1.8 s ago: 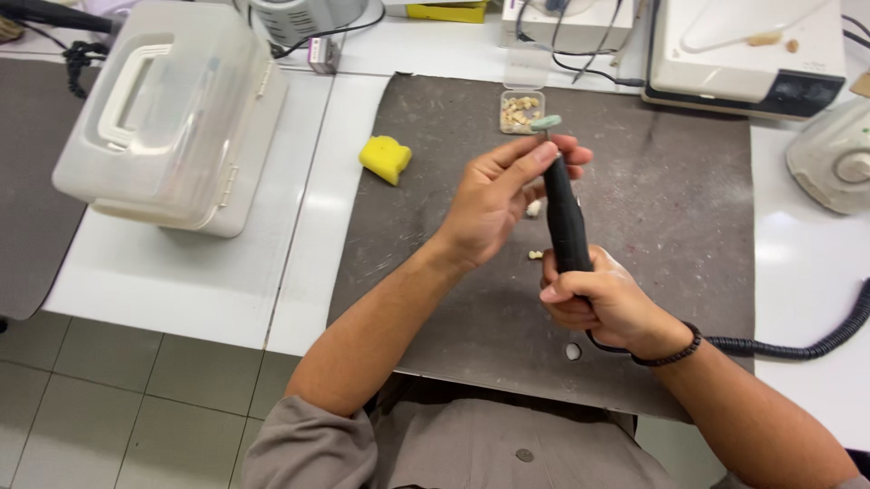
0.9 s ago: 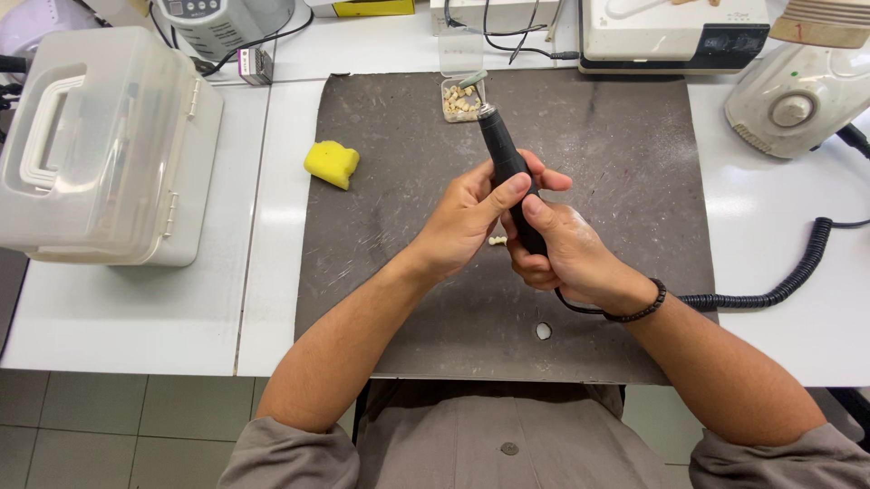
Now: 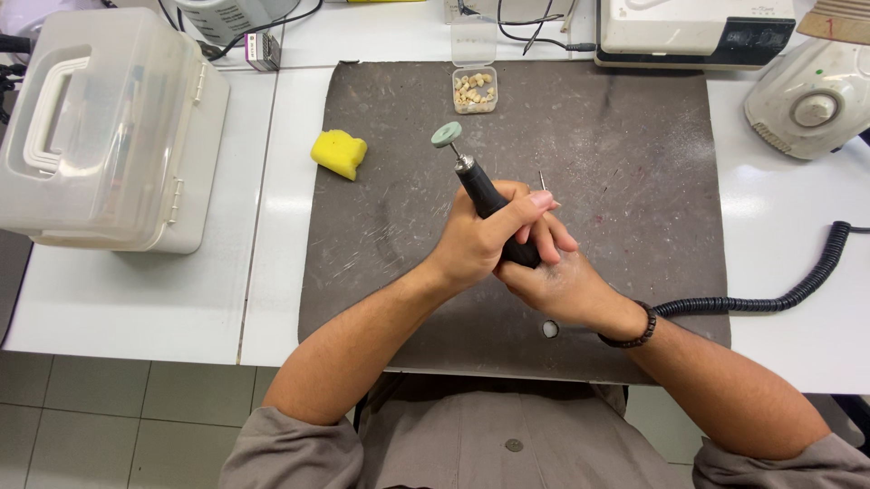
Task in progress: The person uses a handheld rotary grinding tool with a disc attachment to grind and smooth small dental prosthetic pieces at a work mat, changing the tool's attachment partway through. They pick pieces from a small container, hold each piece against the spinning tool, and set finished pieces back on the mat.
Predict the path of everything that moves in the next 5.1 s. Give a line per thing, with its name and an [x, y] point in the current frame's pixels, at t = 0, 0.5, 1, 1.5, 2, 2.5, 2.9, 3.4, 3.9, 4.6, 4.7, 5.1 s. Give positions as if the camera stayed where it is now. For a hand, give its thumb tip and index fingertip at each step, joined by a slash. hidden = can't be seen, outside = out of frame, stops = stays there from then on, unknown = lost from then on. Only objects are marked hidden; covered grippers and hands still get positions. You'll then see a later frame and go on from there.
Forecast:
black rotary handpiece: [499, 221] [502, 230] [504, 225] [501, 221] [504, 236] [512, 217] [510, 208] [497, 210] [605, 131] [586, 137] [584, 138] [577, 133]
green grinding disc bit: [447, 136] [443, 138] [451, 133] [446, 135] [452, 134] [467, 116] [460, 107] [414, 97] [448, 150] [444, 145] [443, 143] [448, 138]
left hand: [543, 196]/[516, 234] [545, 212]/[520, 250] [545, 201]/[518, 240] [544, 186]/[521, 227] [544, 209]/[519, 243] [528, 177]/[531, 175] [460, 127]/[484, 119] [406, 115]/[408, 116] [451, 154]/[442, 151] [450, 153]/[443, 144] [450, 151]/[444, 141] [456, 149]/[454, 142]
right hand: [496, 263]/[510, 251] [520, 257]/[527, 292] [508, 256]/[529, 293] [508, 240]/[522, 272] [546, 251]/[525, 304] [543, 204]/[525, 274] [534, 193]/[523, 261] [507, 210]/[521, 256] [592, 146]/[632, 152] [577, 163]/[607, 140] [573, 165]/[603, 136] [528, 193]/[535, 154]

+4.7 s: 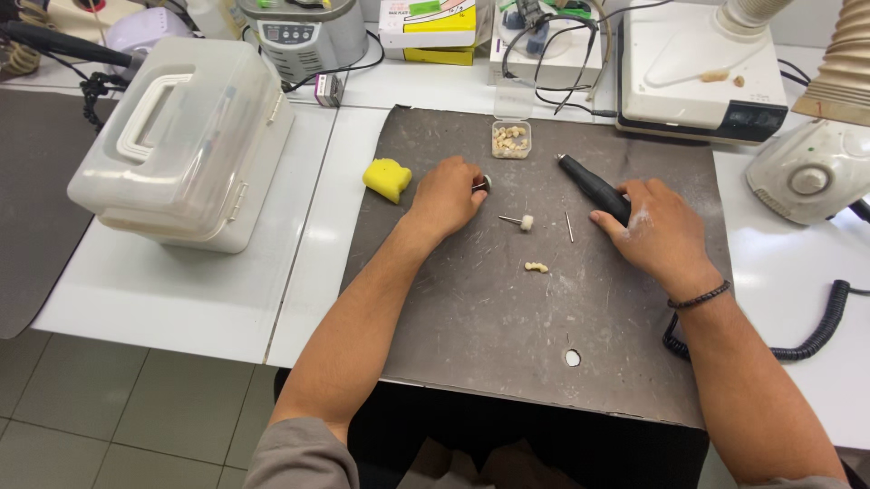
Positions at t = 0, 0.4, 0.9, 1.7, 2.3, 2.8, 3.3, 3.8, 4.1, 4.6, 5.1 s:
green grinding disc bit: [484, 183] [493, 184] [498, 186] [502, 213] stops
left hand: [482, 195]/[478, 186] [487, 194]/[486, 188] [489, 209]/[490, 187] outside outside outside outside outside outside outside outside
right hand: [593, 216]/[620, 194] [554, 235]/[562, 202] [539, 231]/[553, 201] outside outside outside outside outside outside outside outside

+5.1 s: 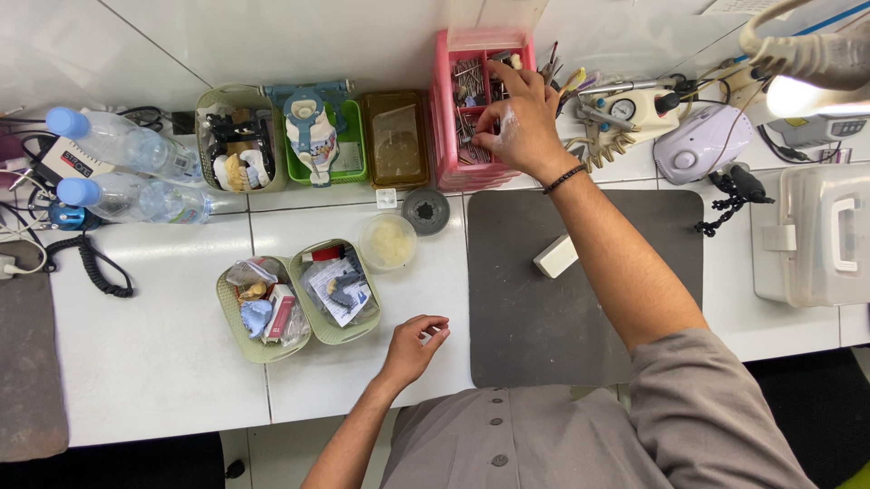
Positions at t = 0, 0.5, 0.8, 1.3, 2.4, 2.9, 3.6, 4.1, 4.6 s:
blue-tipped pointed bit: hidden hidden [516, 109] [612, 330] outside outside outside stops
left hand: [447, 332]/[447, 324] [440, 329]/[440, 320] [445, 318]/[445, 306] [597, 326]/[603, 311] outside outside outside [862, 330]/[853, 310] [852, 318]/[843, 293]
right hand: [479, 149]/[481, 137] [479, 126]/[480, 126] [512, 113]/[516, 111] [609, 324]/[611, 313] outside outside outside outside [833, 341]/[815, 318]

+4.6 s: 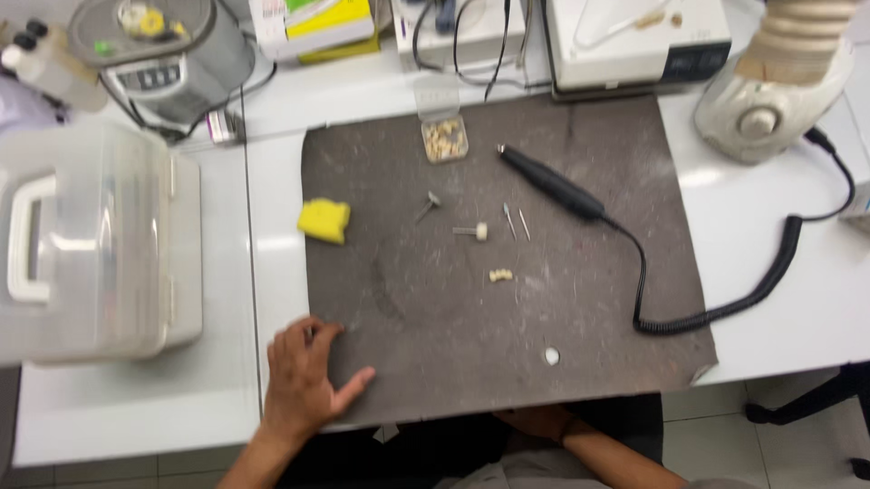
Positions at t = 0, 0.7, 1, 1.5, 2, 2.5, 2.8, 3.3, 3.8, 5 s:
black rotary handpiece: [555, 185] [555, 185] [555, 185] [555, 185] [555, 185] [555, 185] [555, 185] [555, 185] [560, 190] [545, 202]
blue-tipped pointed bit: [508, 217] [508, 217] [508, 217] [508, 217] [508, 217] [508, 217] [508, 217] [508, 217] [492, 191] [473, 177]
left hand: [368, 372]/[335, 332] outside outside outside unknown
right hand: [483, 410]/[483, 373] [461, 418]/[468, 365] [469, 416]/[476, 361] [472, 395]/[501, 374] [488, 371]/[505, 359] [545, 377]/[551, 364] [599, 369]/[604, 358] [553, 198]/[568, 152] [554, 201]/[566, 173] [526, 219]/[544, 196]

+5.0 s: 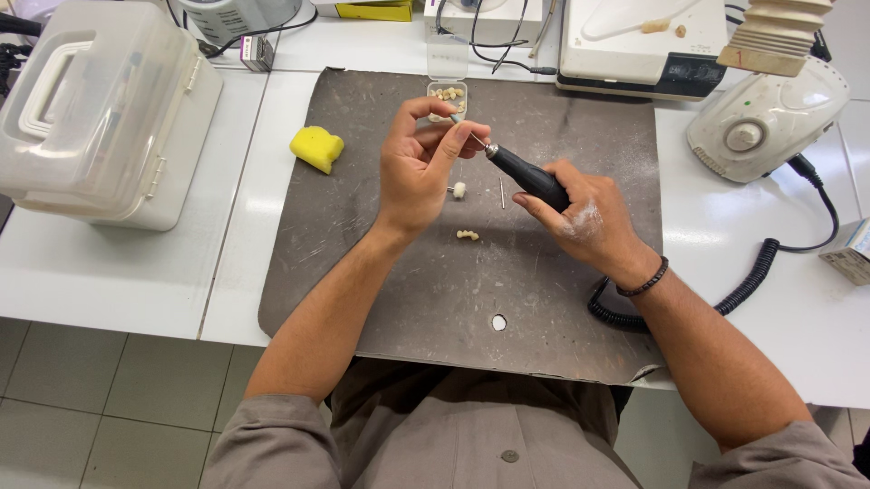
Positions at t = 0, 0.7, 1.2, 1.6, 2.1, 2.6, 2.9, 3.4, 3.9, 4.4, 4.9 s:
black rotary handpiece: [534, 181] [532, 185] [531, 197] [533, 207] [534, 198] [489, 172] [462, 156] [449, 148] [434, 167] [445, 179] [450, 176]
blue-tipped pointed bit: [466, 129] [470, 132] [476, 140] [485, 149] [503, 120] [427, 88] [401, 75] [383, 67] [385, 84] hidden hidden
left hand: [462, 131]/[453, 115] [449, 126]/[453, 117] [458, 131]/[469, 124] [472, 145]/[485, 138] [537, 198]/[551, 181] [477, 148]/[492, 135] [444, 125]/[462, 115] [434, 120]/[446, 109] [427, 140]/[434, 126] [452, 170]/[455, 148] [435, 174]/[445, 156]
right hand: [517, 202]/[538, 186] [513, 206]/[531, 201] [513, 212]/[529, 229] [525, 210]/[524, 239] [516, 237]/[527, 243] [666, 148]/[678, 154] [799, 81]/[849, 59] [782, 79]/[803, 68] [818, 118]/[829, 125] [857, 367]/[840, 395] unknown

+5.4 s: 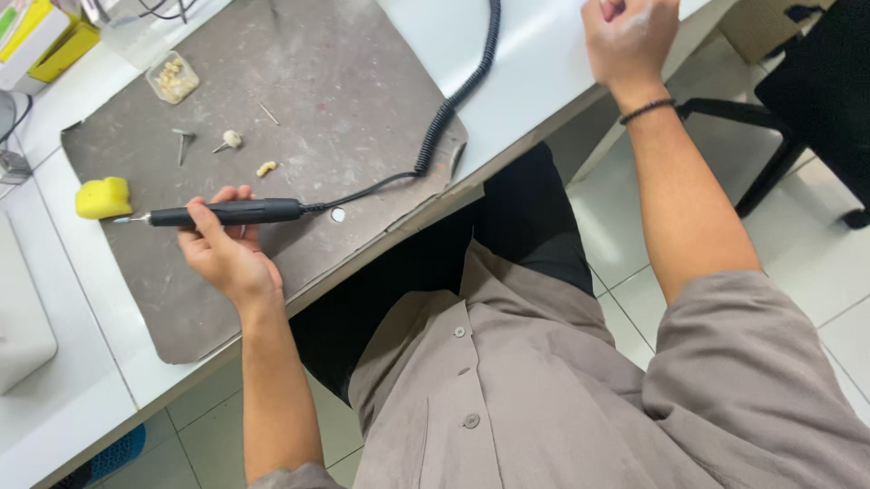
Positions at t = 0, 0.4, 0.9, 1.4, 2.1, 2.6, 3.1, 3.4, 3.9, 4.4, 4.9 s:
black rotary handpiece: [227, 213] [265, 215] [282, 227] [284, 226] [275, 59] [317, 24] [263, 46] [226, 10] outside [348, 20] [345, 90]
blue-tipped pointed bit: [126, 220] [172, 224] [204, 242] [207, 241] [220, 89] [275, 25] [229, 54] [297, 66] outside [287, 93] [292, 49]
small ivory dental bridge: [266, 168] [266, 168] [266, 168] [266, 168] [255, 140] [245, 117] [246, 55] [237, 72] [224, 95] [237, 123] [259, 129]
left hand: [193, 211]/[203, 201] [236, 216]/[244, 208] [259, 225]/[269, 221] [264, 225]/[272, 219] [240, 93]/[214, 78] [266, 129]/[264, 124] [266, 76]/[260, 56] [280, 65]/[259, 46] [245, 110]/[234, 96] [256, 134]/[245, 121] [269, 148]/[258, 136]
right hand: [599, 5]/[607, 21] [615, 27]/[634, 38] unknown

